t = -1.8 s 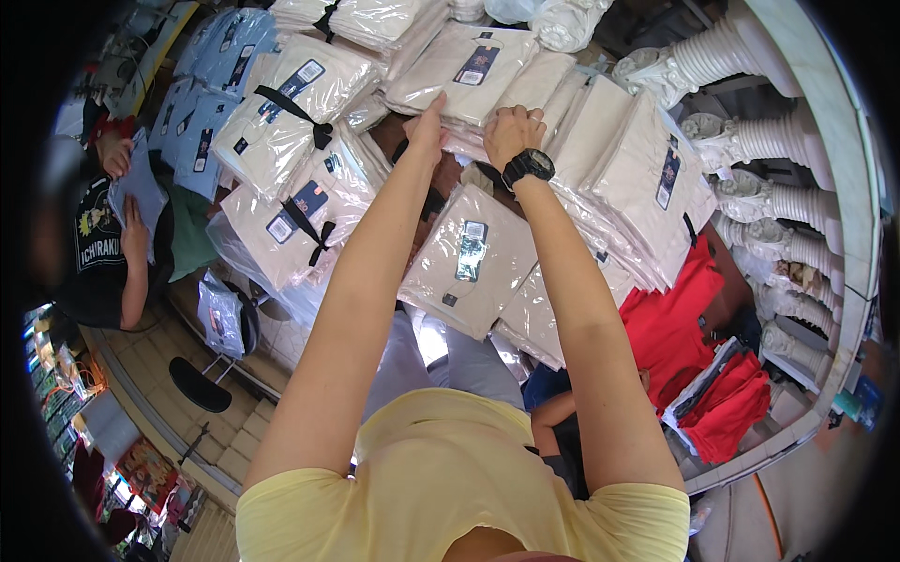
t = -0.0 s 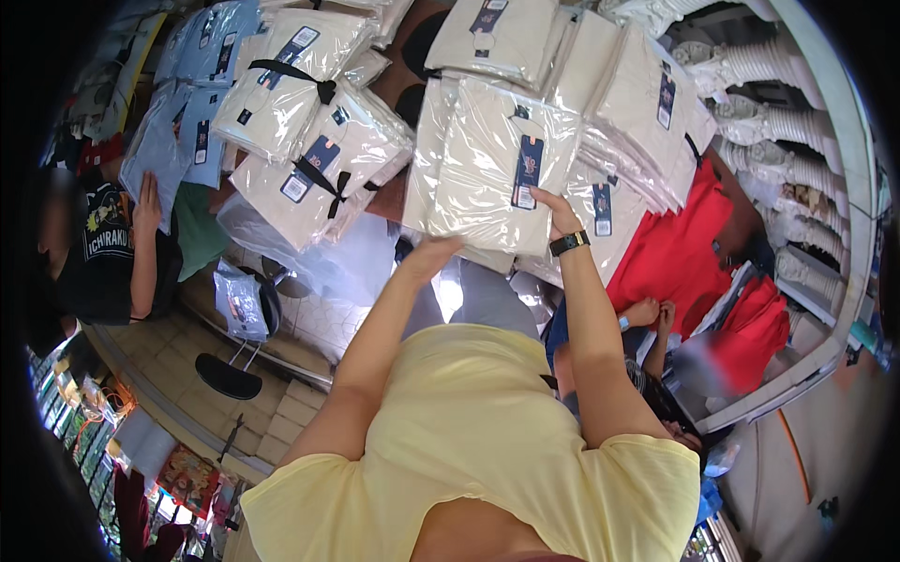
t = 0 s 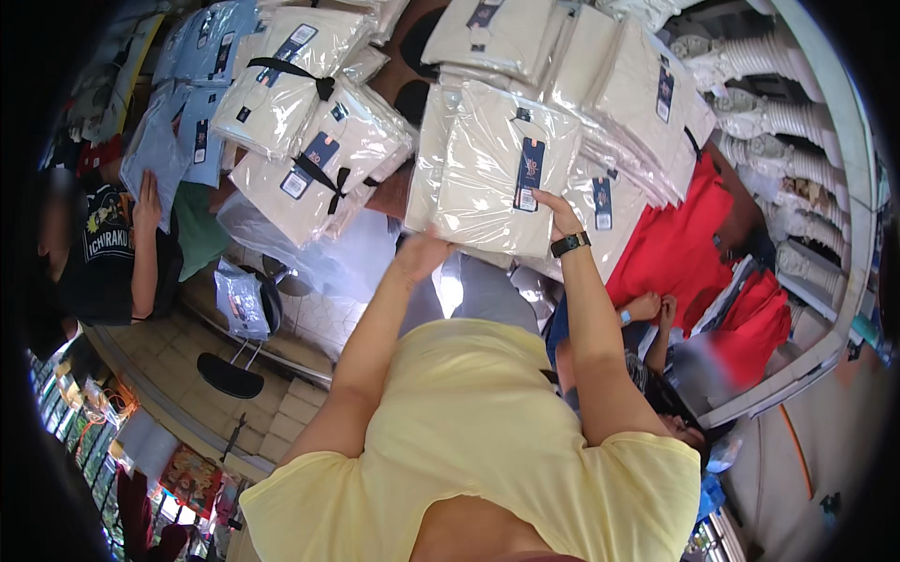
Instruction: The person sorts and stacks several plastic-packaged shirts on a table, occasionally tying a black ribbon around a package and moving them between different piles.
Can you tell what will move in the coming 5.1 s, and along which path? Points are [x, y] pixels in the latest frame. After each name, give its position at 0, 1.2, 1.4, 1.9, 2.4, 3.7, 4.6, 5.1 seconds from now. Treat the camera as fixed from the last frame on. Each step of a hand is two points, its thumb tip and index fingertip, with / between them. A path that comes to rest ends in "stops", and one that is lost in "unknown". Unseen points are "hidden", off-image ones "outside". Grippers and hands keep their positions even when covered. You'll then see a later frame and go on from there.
stack of bagged cream shirts: [495, 169] [462, 251] [467, 257] [470, 241] [472, 206] [504, 190] [492, 192] [491, 191]
single bagged cream shirt: hidden hidden hidden hidden hidden [414, 201] [450, 9] [450, 9]
left hand: [441, 219]/[456, 200] [400, 252]/[373, 209] [421, 277]/[405, 235] [423, 266]/[418, 243] [434, 200]/[418, 188] [348, 212]/[370, 209] [464, 186]/[441, 166] [473, 195]/[461, 172]
right hand: [531, 193]/[519, 184] [503, 297]/[508, 254] [500, 299]/[505, 256] [501, 286]/[504, 247] [498, 210]/[509, 195] [525, 192]/[522, 185] [517, 196]/[522, 187] [517, 202]/[531, 188]

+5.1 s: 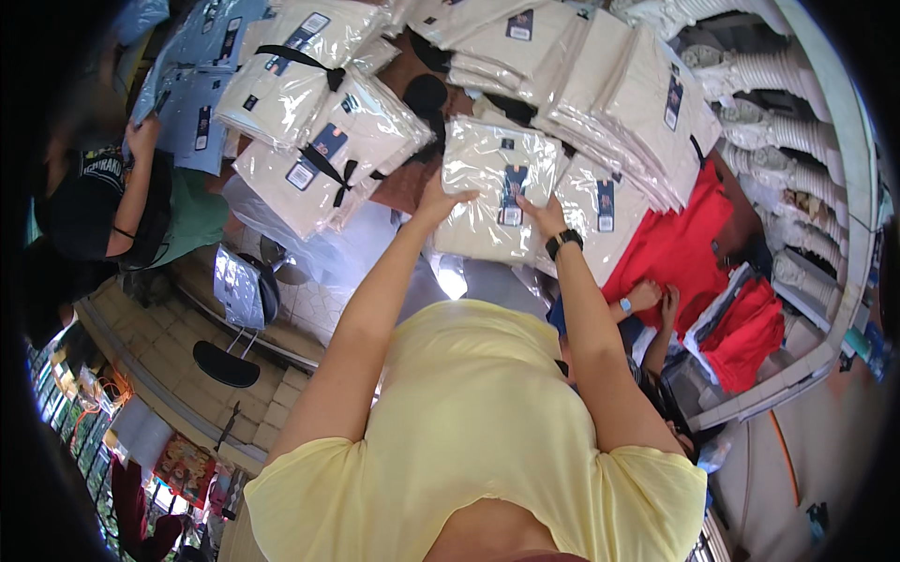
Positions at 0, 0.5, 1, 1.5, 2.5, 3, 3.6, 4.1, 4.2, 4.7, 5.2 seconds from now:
stack of bagged cream shirts: [495, 191] [493, 193] [492, 194] [491, 203] [477, 184] [493, 192] [484, 194] [345, 253] [340, 255] [324, 269] [338, 283]
single bagged cream shirt: [461, 14] [461, 14] [452, 12] [532, 138] [550, 219] [513, 189] hidden hidden hidden hidden hidden
small pile of bagged cream shirts: [527, 188] [527, 188] [527, 188] [527, 188] [527, 188] [527, 188] [527, 188] [527, 188] [514, 194] [497, 199] [493, 210]
left hand: [477, 195]/[465, 172] [478, 190]/[452, 176] [481, 191]/[456, 177] [480, 187]/[456, 172] [477, 187]/[454, 169] [455, 171]/[446, 163] [461, 193]/[460, 185] [374, 315]/[380, 305] [361, 337]/[364, 323] [315, 352]/[324, 340] [321, 353]/[331, 338]
right hand: [520, 203]/[533, 190] [515, 170]/[540, 146] [462, 28]/[461, 36] [645, 132]/[636, 120] [572, 200]/[590, 197] [546, 169]/[549, 162] [503, 187]/[535, 171] [508, 240]/[506, 251] [516, 228]/[505, 237] [505, 214]/[509, 231] [501, 203]/[487, 209]

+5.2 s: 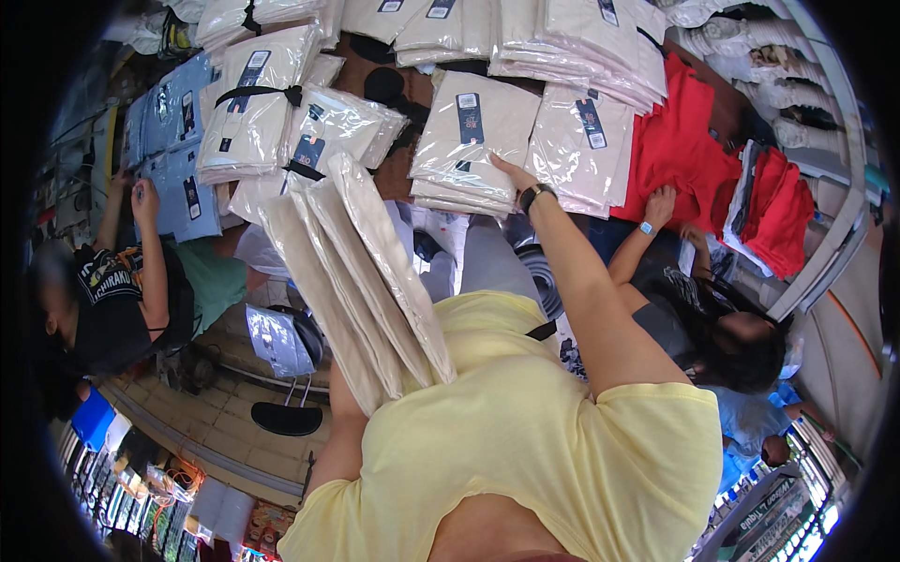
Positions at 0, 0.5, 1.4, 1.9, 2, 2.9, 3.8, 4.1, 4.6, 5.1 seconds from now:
stack of bagged cream shirts: [359, 281] [367, 282] [410, 272] [468, 153] [476, 133] [483, 154] [535, 182] [472, 145] [447, 139] [455, 145]
small pile of bagged cream shirts: [474, 143] [453, 140] [412, 20] [409, 24] [409, 24] [409, 24] [409, 24] hidden hidden hidden
black ribbon: hidden hidden [414, 116] [414, 116] [414, 116] [414, 116] [414, 116] [429, 122] [453, 134] [476, 145]
left hand: [362, 356]/[369, 339] [370, 352]/[376, 337] [435, 327]/[427, 318] [446, 170]/[425, 151] [451, 163]/[426, 141] [467, 152]/[447, 139] [432, 160]/[432, 153] [510, 244]/[516, 216] [508, 223]/[516, 211] [427, 132]/[406, 111]
right hand: [490, 157]/[480, 169] [472, 158]/[473, 150] [430, 11]/[461, 3] [494, 167]/[495, 127] [500, 155]/[499, 127] [521, 156]/[506, 154] [579, 194]/[559, 187] [508, 156]/[493, 158] [469, 166]/[476, 167] [491, 175]/[492, 176]

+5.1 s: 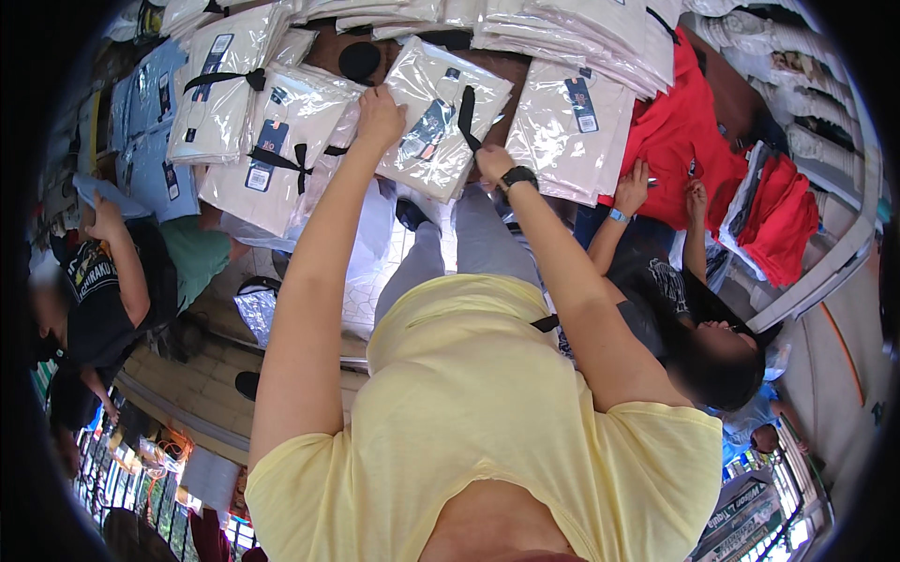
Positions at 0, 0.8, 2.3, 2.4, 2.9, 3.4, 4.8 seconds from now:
stack of bagged cream shirts: [443, 119] [454, 124] [460, 130] stops
black ribbon: [468, 119] [507, 123] [417, 119] [414, 110] [410, 113] [435, 122] [439, 119]
left hand: [415, 103]/[394, 80] [422, 119]/[395, 97] [402, 112]/[397, 100] [410, 115]/[405, 98] [421, 117]/[416, 106] [412, 112]/[411, 111] [417, 108]/[416, 106]
right hand: [481, 152]/[484, 153] [510, 142]/[509, 140] [423, 124]/[425, 115] [421, 114]/[422, 106] [405, 103]/[403, 97] [413, 81]/[414, 61] [445, 83]/[445, 56]

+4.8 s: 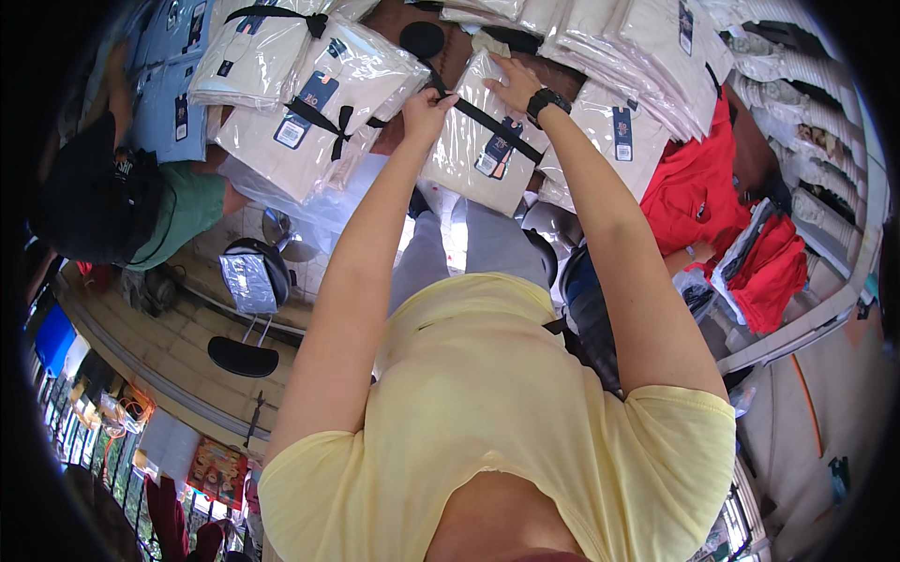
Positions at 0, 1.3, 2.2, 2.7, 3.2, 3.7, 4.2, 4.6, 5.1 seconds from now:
black ribbon: [475, 115] [452, 96] [453, 110] [450, 114] [463, 117] [455, 107] stops
left hand: [456, 99]/[454, 97] [447, 96]/[440, 90] [438, 124]/[438, 122] [427, 115]/[428, 109] [418, 119]/[416, 114] [425, 104]/[431, 100] [438, 103]/[432, 103] [436, 103]/[429, 104] [434, 112]/[430, 104]
right hand: [488, 80]/[492, 54] [457, 97]/[469, 94] [446, 105]/[462, 103] [451, 108]/[464, 106] [489, 110]/[496, 108] [454, 119]/[469, 106] [460, 109]/[467, 105] [476, 117]/[482, 117] [474, 123]/[492, 95]

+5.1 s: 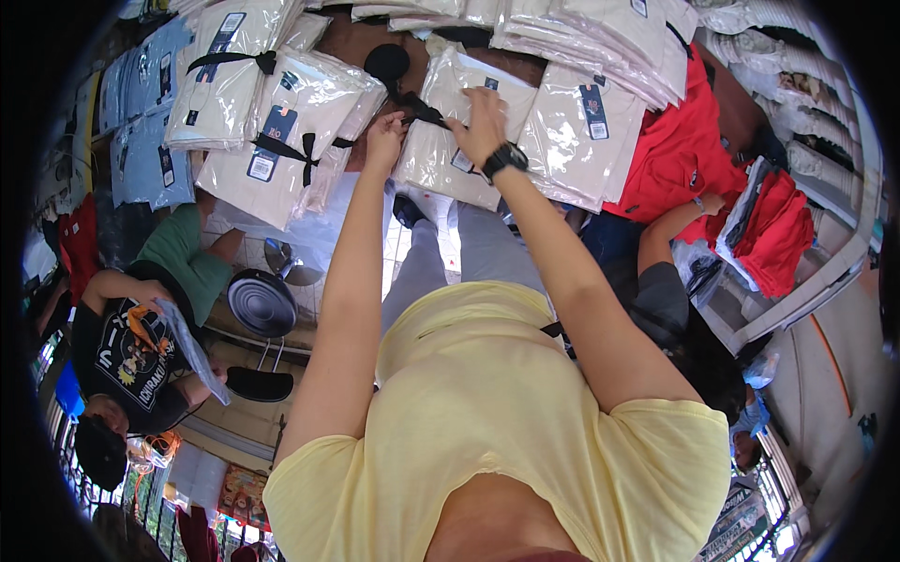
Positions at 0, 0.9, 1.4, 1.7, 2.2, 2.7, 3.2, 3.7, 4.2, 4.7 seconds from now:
left hand: [406, 120]/[402, 112] [419, 184]/[393, 189] [440, 180]/[435, 178] [408, 186]/[387, 186] [413, 123]/[411, 129] [410, 121]/[405, 129] [410, 124]/[408, 126] [417, 123]/[417, 122] [409, 132]/[410, 116] [415, 115]/[408, 117]
right hand: [443, 126]/[458, 95] [470, 84]/[486, 48] [450, 97]/[469, 59] [446, 107]/[448, 74] [411, 103]/[416, 97] [442, 125]/[445, 114] [403, 105]/[417, 101] [419, 124]/[419, 113] [423, 124]/[420, 119] [428, 123]/[423, 118]

